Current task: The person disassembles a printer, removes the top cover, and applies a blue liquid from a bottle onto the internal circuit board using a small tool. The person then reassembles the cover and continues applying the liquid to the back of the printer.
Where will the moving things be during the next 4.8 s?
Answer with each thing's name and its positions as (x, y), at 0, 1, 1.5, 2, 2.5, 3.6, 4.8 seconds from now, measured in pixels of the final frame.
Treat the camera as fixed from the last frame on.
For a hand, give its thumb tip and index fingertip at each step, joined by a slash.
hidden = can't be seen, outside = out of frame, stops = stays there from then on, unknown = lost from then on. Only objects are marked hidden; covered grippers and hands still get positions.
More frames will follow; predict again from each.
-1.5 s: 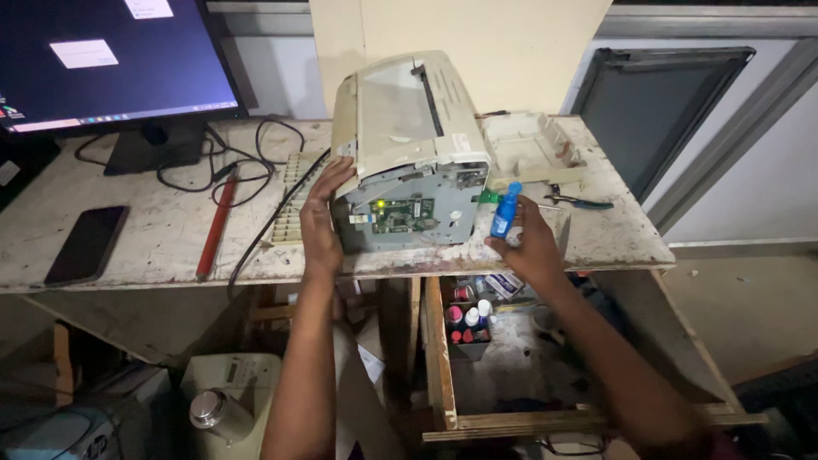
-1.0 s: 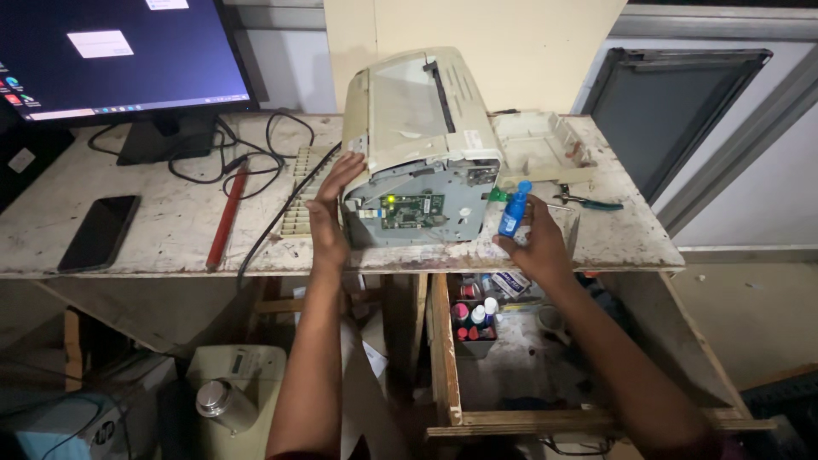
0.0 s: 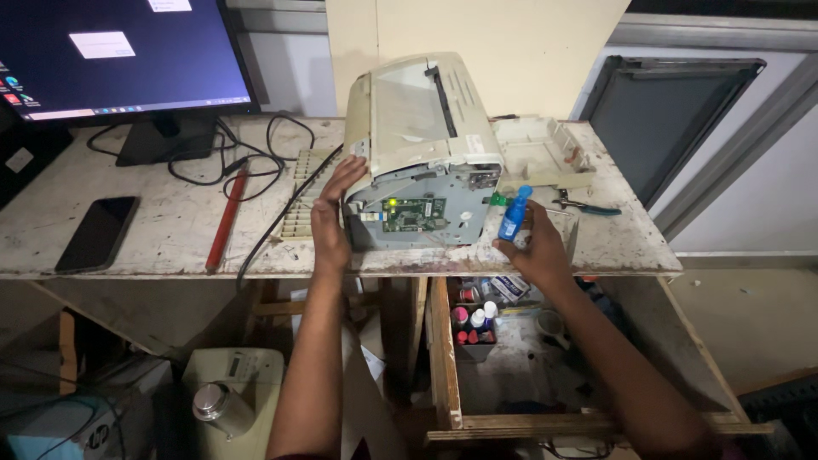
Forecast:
small blue bottle: (514, 216) (514, 216) (514, 216) (514, 215) (513, 214) (513, 212) (510, 156)
left hand: (319, 201)/(366, 170) (325, 200)/(366, 169) (325, 200)/(365, 169) (325, 198)/(364, 169) (326, 199)/(364, 170) (330, 198)/(365, 170) (337, 193)/(365, 170)
right hand: (495, 243)/(524, 201) (496, 243)/(524, 201) (495, 243)/(522, 202) (495, 243)/(522, 201) (494, 242)/(522, 201) (501, 232)/(512, 216) (510, 172)/(517, 143)

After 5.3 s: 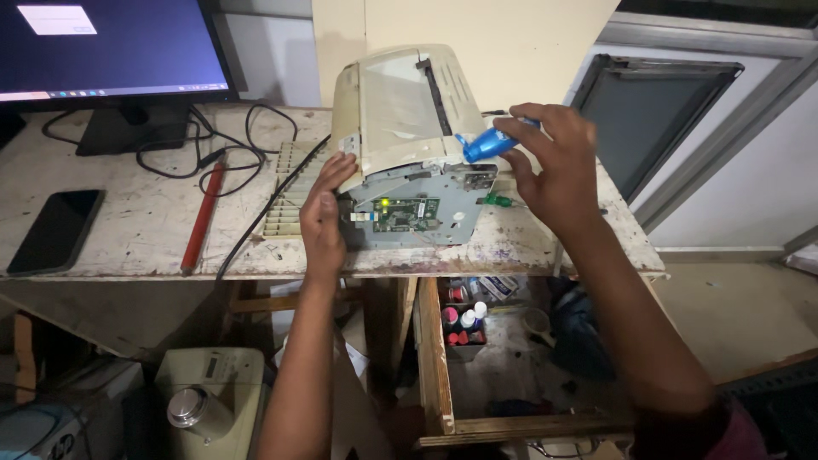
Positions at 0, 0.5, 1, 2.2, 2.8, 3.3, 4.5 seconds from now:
small blue bottle: (492, 143) (489, 140) (490, 138) (510, 208) (504, 214) stops
left hand: (327, 191)/(355, 168) (326, 190)/(356, 167) (331, 188)/(355, 166) (360, 182)/(359, 164) stops
right hand: (504, 152)/(499, 124) (503, 149)/(492, 123) (501, 148)/(496, 120) (497, 227)/(513, 209) (494, 234)/(506, 213) stops

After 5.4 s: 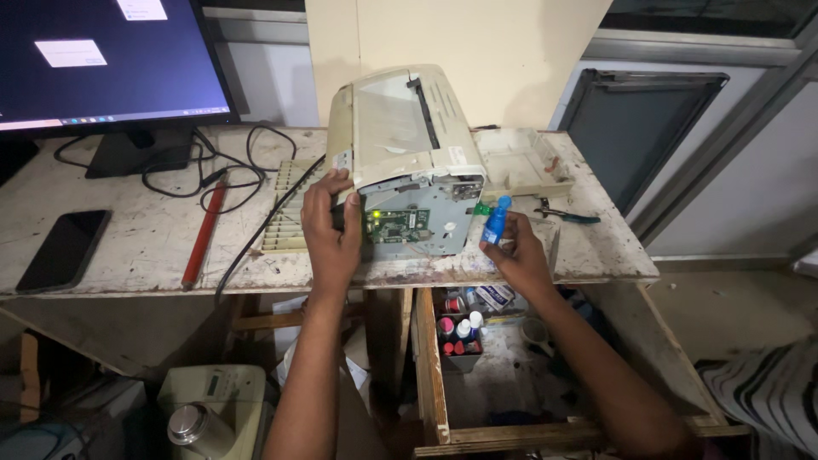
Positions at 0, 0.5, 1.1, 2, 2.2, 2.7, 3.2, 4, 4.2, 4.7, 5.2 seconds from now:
small blue bottle: (495, 224) (495, 223) (493, 224) (495, 229) (492, 230) (491, 233) (488, 234) (486, 237) (488, 236) (519, 341) (490, 373)
right hand: (483, 244)/(498, 218) (483, 245)/(498, 219) (483, 246)/(498, 218) (496, 230)/(512, 203) (495, 232)/(513, 203) (496, 231)/(509, 208) (490, 232)/(497, 212) (489, 227)/(495, 217) (494, 225)/(500, 222) (519, 333)/(518, 315) (471, 410)/(458, 397)

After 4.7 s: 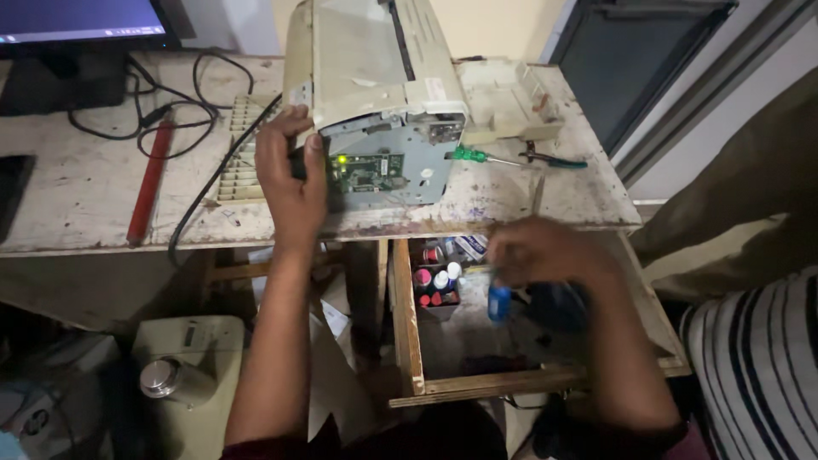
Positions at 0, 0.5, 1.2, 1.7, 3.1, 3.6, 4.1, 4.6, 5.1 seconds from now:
small blue bottle: (498, 299) (467, 332) (427, 374) (427, 374) (427, 374) (427, 374) (427, 374) (427, 374) hidden
dark blue cloth rag: (559, 307) (559, 307) (559, 288) (579, 293) (439, 303) (424, 283) (402, 277) (510, 265) (485, 288)
left hand: (314, 137)/(308, 125) (310, 134)/(304, 120) (302, 141)/(306, 126) (263, 261)/(312, 211) (426, 253)/(429, 246) (458, 271)/(433, 229) (424, 247)/(414, 209) (455, 308)/(457, 281) unknown
right hand: (499, 286)/(498, 266) (448, 362)/(435, 350) (540, 297)/(531, 273) (589, 284)/(560, 264) (441, 281)/(427, 262) (446, 272)/(441, 263) (440, 284)/(429, 244) (520, 266)/(524, 222) (521, 266)/(530, 258)

